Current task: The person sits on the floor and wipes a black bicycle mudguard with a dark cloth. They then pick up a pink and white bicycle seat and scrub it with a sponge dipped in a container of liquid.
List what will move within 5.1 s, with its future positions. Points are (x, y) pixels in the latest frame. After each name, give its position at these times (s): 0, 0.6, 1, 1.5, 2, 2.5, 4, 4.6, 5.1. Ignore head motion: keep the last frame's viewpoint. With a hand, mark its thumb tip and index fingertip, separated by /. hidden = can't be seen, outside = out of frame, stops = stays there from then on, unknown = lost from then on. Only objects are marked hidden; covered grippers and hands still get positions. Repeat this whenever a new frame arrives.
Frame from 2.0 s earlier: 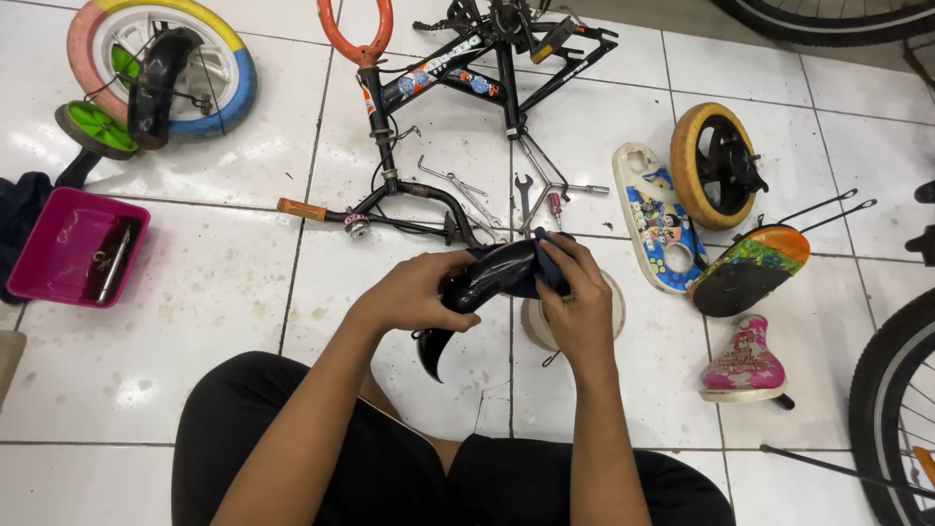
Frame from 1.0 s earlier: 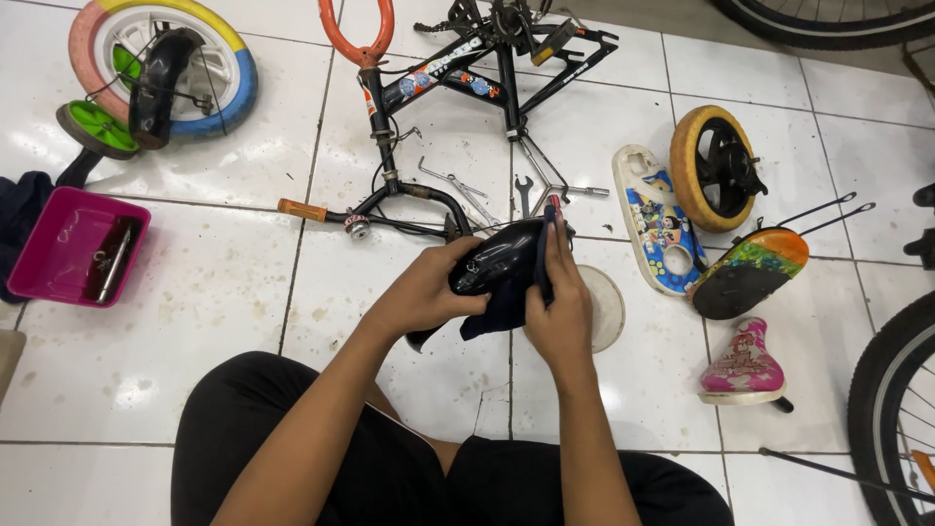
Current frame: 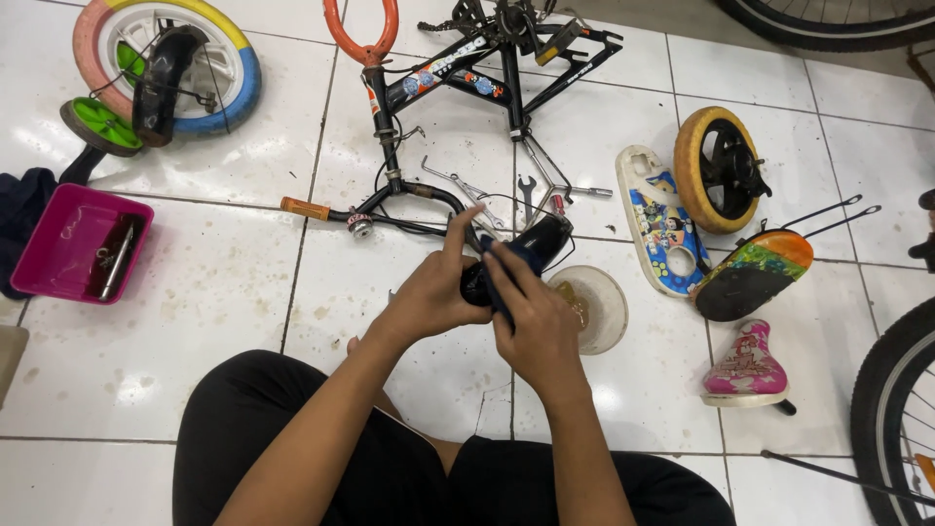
black bicycle mudguard: (511, 260) (508, 263) (501, 271) (488, 274) (461, 268) (467, 247) (462, 262) (455, 268) (446, 270)
dark navy wiping cloth: (497, 281) (502, 286) (530, 286) (519, 289) (484, 299) (480, 262) (452, 239) (415, 246) (399, 260)
left hand: (487, 306)/(481, 210) (485, 315)/(498, 211) (486, 313)/(506, 211) (487, 313)/(514, 251) (455, 303)/(484, 243) (436, 270)/(483, 233) (454, 231)/(459, 225) (420, 204)/(423, 205) (403, 204)/(409, 207)
right hand: (502, 307)/(481, 254) (505, 315)/(488, 250) (524, 301)/(526, 244) (568, 297)/(572, 236) (514, 281)/(517, 240) (494, 284)/(516, 246) (460, 297)/(483, 250) (473, 300)/(486, 264) (474, 303)/(485, 268)

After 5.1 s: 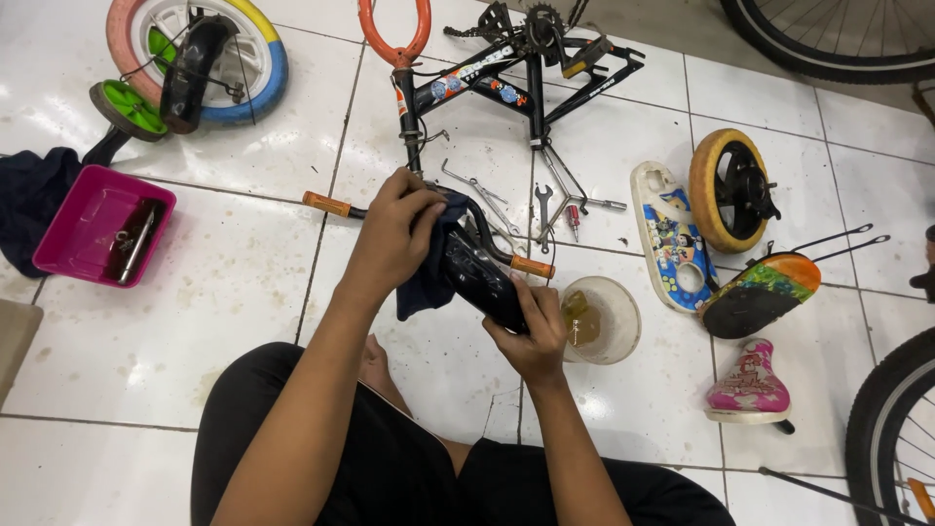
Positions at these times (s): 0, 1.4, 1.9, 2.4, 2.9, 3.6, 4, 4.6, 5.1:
black bicycle mudguard: (473, 272) (502, 245) (497, 252) (486, 265) (483, 265) (469, 268) (488, 266) (497, 243) (499, 247)
dark navy wiping cloth: (432, 260) (476, 251) (472, 246) (466, 233) (465, 223) (421, 252) (455, 242) (461, 227) (475, 211)
left hand: (440, 205)/(445, 208) (470, 206)/(476, 196) (469, 206)/(477, 199) (469, 210)/(475, 214) (458, 211)/(465, 216) (421, 206)/(428, 210) (454, 218)/(461, 219) (456, 203)/(466, 197) (464, 209)/(473, 201)

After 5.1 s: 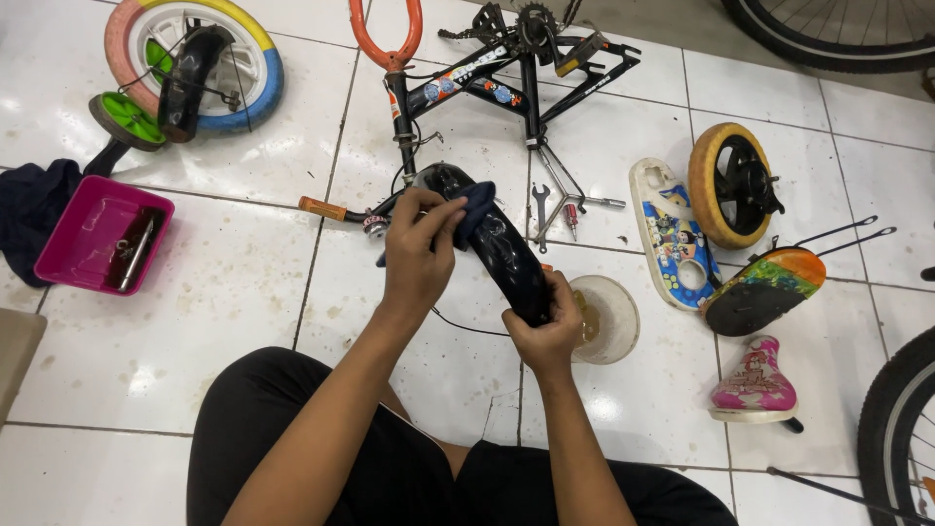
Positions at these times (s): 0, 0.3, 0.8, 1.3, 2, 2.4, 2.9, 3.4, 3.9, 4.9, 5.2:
black bicycle mudguard: (497, 245) (492, 235) (492, 239) (495, 240) (480, 238) (467, 235) (467, 244) (467, 239) (490, 236) (470, 232) (468, 227)
dark navy wiping cloth: (469, 210) (457, 200) (448, 214) (459, 243) (431, 233) (432, 235) (423, 225) (425, 235) (449, 245) (480, 256) (486, 287)
left hand: (458, 208)/(467, 200) (448, 202)/(455, 191) (432, 196)/(442, 188) (451, 202)/(459, 194) (422, 190)/(428, 173) (428, 195)/(432, 183) (424, 200)/(406, 201) (444, 219)/(436, 208) (461, 221)/(439, 193) (478, 267)/(479, 255) (471, 294)/(483, 281)
right hand: (512, 312)/(526, 279) (513, 314)/(525, 280) (520, 314)/(534, 278) (511, 315)/(525, 289) (513, 316)/(522, 300) (496, 308)/(510, 306) (496, 319)/(507, 308) (463, 321)/(489, 299) (468, 308)/(492, 275) (461, 312)/(475, 284) (461, 313)/(475, 291)

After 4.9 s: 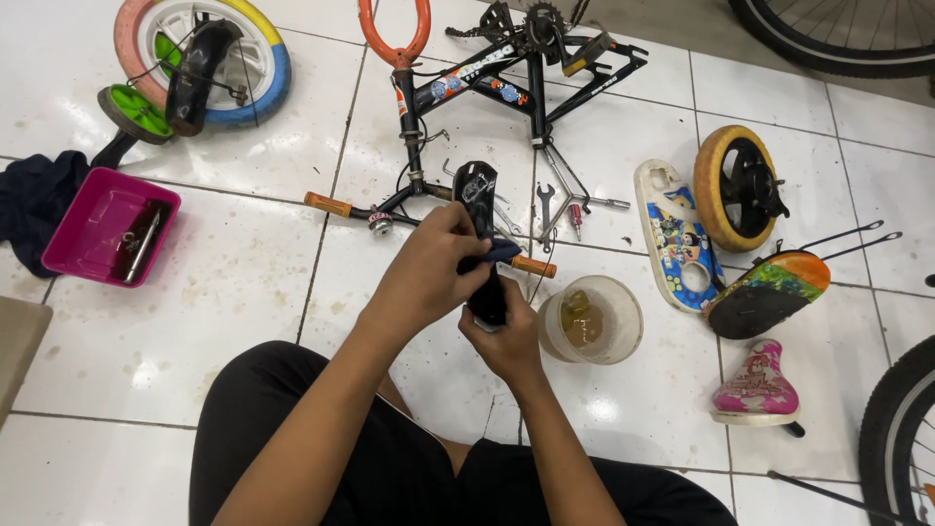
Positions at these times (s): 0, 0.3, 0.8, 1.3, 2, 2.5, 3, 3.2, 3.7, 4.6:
black bicycle mudguard: (478, 231) (476, 225) (480, 250) (481, 256) (456, 272) (455, 271) (460, 270) (447, 263) (461, 266) (489, 257)
dark navy wiping cloth: (488, 254) (493, 285) (459, 255) (464, 240) (431, 272) (432, 264) (463, 219) (420, 266) (466, 219) (459, 246)
left hand: (486, 265)/(487, 253) (478, 292)/(490, 279) (469, 238)/(475, 224) (476, 225)/(481, 211) (454, 205)/(459, 194) (449, 203)/(451, 194) (457, 226)/(464, 212) (433, 194)/(438, 181) (452, 223)/(466, 211) (469, 210)/(482, 197)
right hand: (467, 310)/(481, 283) (467, 311)/(482, 290) (469, 315)/(483, 291) (472, 317)/(485, 299) (458, 324)/(464, 310) (462, 327)/(472, 312) (466, 326)/(476, 311) (460, 327)/(469, 314) (463, 325)/(475, 312) (474, 327)/(492, 312)

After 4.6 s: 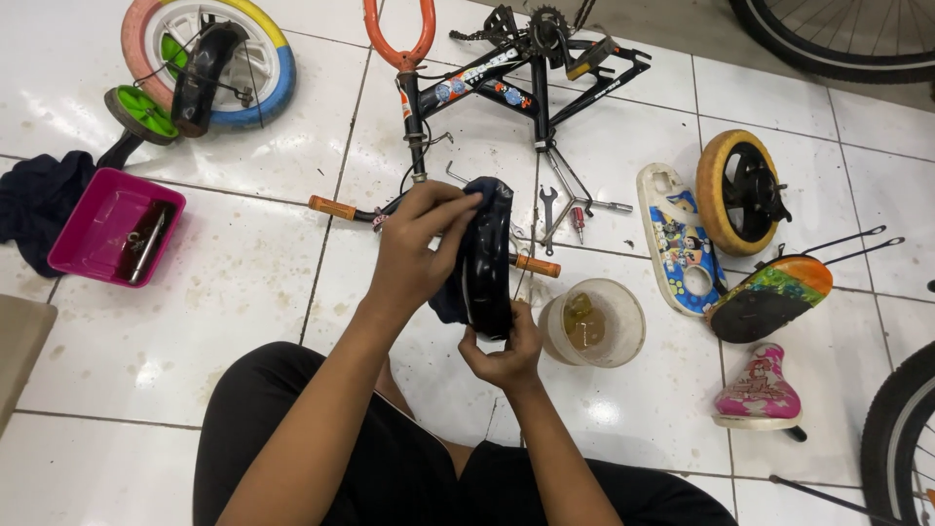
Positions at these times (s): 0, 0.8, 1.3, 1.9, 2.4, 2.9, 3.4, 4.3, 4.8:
black bicycle mudguard: (489, 257) (506, 255) (506, 253) (519, 253) (533, 245) (532, 245) (537, 238) (589, 238) (616, 298)
dark navy wiping cloth: (460, 245) (474, 226) (478, 203) (490, 240) (521, 247) (525, 253) (539, 277) (441, 217) (502, 283)
left hand: (470, 210)/(483, 197) (475, 204)/(480, 189) (476, 200)/(479, 185) (500, 224)/(507, 211) (518, 255)/(529, 246) (517, 260)/(527, 251) (524, 293)/(517, 292) (429, 202)/(448, 202) (490, 324)/(501, 268)
right hand: (475, 327)/(492, 312) (480, 332)/(508, 312) (486, 327)/(512, 309) (486, 322)/(511, 308) (496, 311)/(521, 297) (492, 308)/(517, 293) (492, 293)/(521, 286) (546, 285)/(577, 277) (622, 278)/(634, 277)

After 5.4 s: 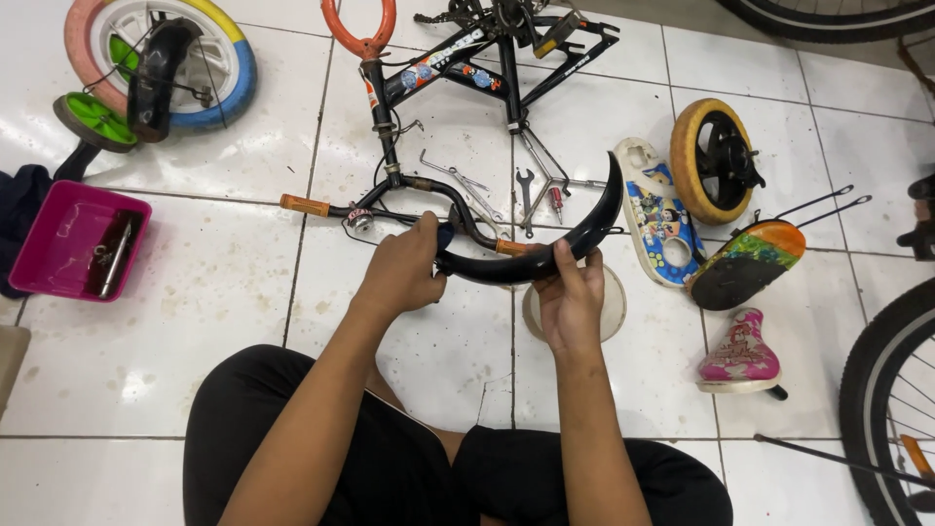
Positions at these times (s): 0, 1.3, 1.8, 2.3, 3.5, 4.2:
black bicycle mudguard: (544, 260) (387, 257) (165, 309) (42, 433) (120, 425) (52, 384)
dark navy wiping cloth: (443, 243) (316, 237) (98, 364) (10, 514) outside outside
left hand: (435, 274)/(433, 240) (328, 283)/(309, 233) (158, 376)/(91, 352) (63, 504)/outside outside (48, 452)/(27, 400)
right hand: (561, 241)/(577, 245) (447, 232)/(442, 236) (224, 259)/(222, 272) (4, 397)/(47, 381) (118, 425)/(171, 380) (73, 393)/(100, 353)

